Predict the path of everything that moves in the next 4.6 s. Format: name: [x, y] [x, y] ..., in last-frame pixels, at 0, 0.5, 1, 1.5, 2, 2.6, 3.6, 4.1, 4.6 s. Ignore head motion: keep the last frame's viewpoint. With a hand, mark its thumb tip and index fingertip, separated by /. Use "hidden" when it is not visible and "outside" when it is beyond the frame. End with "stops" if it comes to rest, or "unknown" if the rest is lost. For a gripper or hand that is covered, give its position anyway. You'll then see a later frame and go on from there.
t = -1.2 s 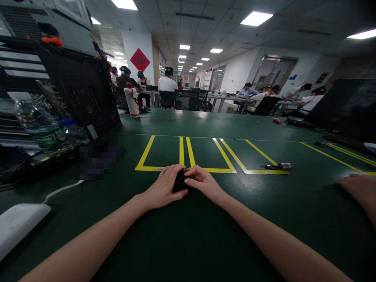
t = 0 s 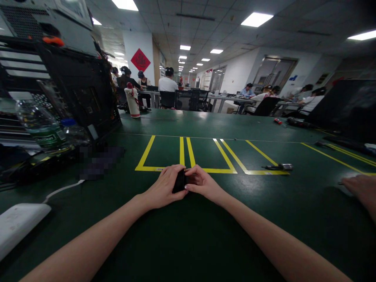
left hand: [186, 192]/[189, 170] [186, 192]/[189, 169] [186, 192]/[189, 170] [186, 192]/[189, 170] [186, 192]/[189, 170] [186, 192]/[189, 169] [186, 192]/[189, 170] [186, 191]/[188, 170] [184, 186]/[181, 167]
right hand: [187, 188]/[188, 177] [188, 185]/[187, 173] [187, 184]/[187, 173] [187, 184]/[187, 175] [187, 186]/[187, 175] [187, 184]/[185, 173] [187, 184]/[187, 178] [191, 179]/[186, 172] [192, 193]/[189, 173]

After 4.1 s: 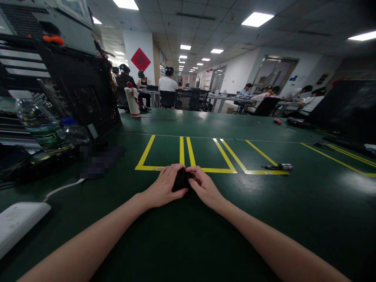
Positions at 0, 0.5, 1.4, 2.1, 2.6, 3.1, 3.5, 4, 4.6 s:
small black device: [181, 179] [177, 178] outside outside [164, 185] [182, 173] stops
left hand: [186, 190]/[188, 169] [184, 185]/[180, 166] outside/[99, 248] unknown
right hand: [191, 179]/[186, 171] [192, 192]/[189, 172] outside/[98, 253] outside [167, 183]/[165, 177] [188, 174]/[185, 166] stops

